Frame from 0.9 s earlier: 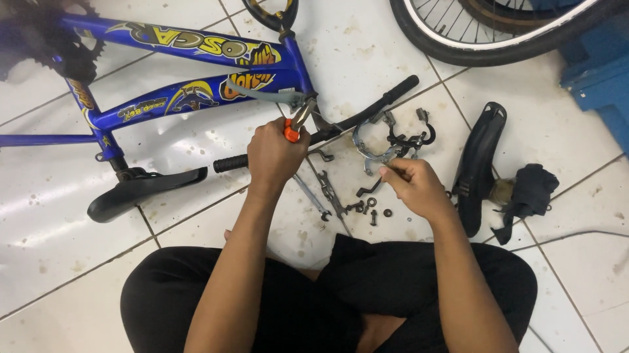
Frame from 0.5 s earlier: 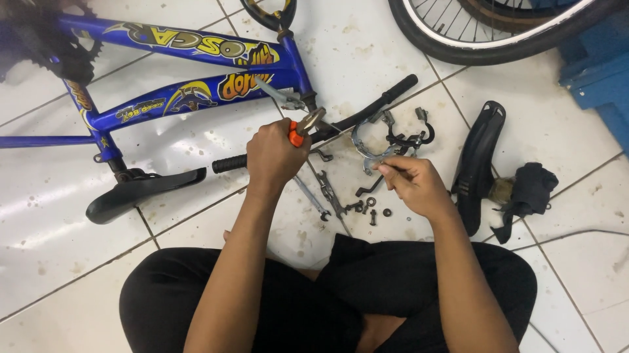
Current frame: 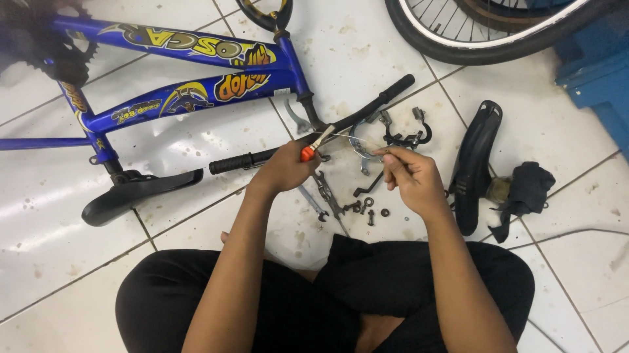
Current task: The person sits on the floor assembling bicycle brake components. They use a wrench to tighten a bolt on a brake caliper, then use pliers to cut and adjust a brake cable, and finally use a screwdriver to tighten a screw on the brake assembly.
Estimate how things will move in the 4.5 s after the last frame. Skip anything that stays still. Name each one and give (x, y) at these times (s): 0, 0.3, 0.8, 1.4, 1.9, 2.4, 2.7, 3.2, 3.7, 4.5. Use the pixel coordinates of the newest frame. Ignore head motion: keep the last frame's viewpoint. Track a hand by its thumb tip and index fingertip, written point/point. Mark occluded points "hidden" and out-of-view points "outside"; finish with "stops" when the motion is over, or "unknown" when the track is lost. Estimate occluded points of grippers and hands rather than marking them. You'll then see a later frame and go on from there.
orange-handled pliers: (312, 150) (313, 160) (317, 157) (317, 159) (316, 160) (313, 159) (308, 152) (275, 119) (269, 121) (272, 126)
gray brake lever with cable: (301, 122) (344, 91) (324, 130) (310, 118) (311, 125) (311, 132) (310, 125) (290, 99) (292, 109) (293, 112)
left hand: (315, 163)/(311, 169) (308, 181)/(317, 181) (312, 177)/(339, 160) (309, 181)/(348, 169) (308, 181)/(341, 171) (306, 179)/(342, 158) (306, 172)/(324, 159) (304, 127)/(287, 133) (288, 124)/(274, 118) (296, 126)/(282, 124)
right hand: (387, 156)/(376, 156) (398, 147)/(383, 147) (402, 158)/(385, 157) (397, 160)/(380, 159) (401, 163)/(384, 159) (401, 163)/(384, 161) (404, 163)/(387, 166) (404, 154)/(391, 157) (379, 177)/(373, 184) (372, 173)/(372, 169)

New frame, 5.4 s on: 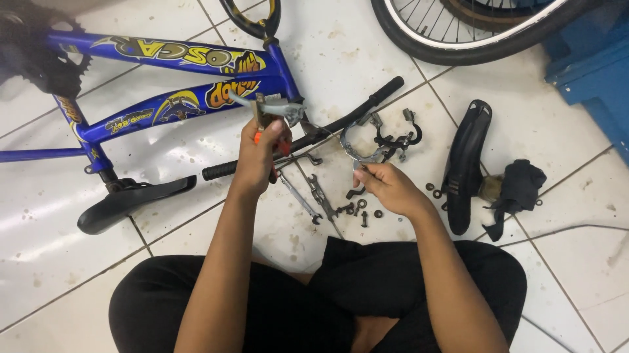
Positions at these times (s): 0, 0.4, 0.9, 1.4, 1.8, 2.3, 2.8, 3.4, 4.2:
orange-handled pliers: (263, 132) (254, 133) (253, 137) (256, 138) (256, 138) (277, 142) (287, 144) (263, 137) (269, 136)
gray brake lever with cable: (275, 109) (261, 106) (265, 119) (269, 124) (270, 123) (290, 130) (301, 132) (274, 123) (281, 124)
left hand: (278, 117)/(281, 132) (270, 108)/(263, 140) (281, 121)/(266, 145) (290, 131)/(274, 149) (291, 130)/(277, 148) (309, 146)/(284, 157) (318, 144)/(295, 158) (287, 122)/(272, 144) (295, 130)/(281, 147)
right hand: (358, 170)/(363, 193) (360, 179)/(357, 180) (376, 168)/(368, 171) (369, 156)/(365, 149) (367, 160)/(363, 168) (341, 171)/(335, 170) (348, 171)/(343, 173) (367, 168)/(361, 176) (362, 168)/(364, 171)

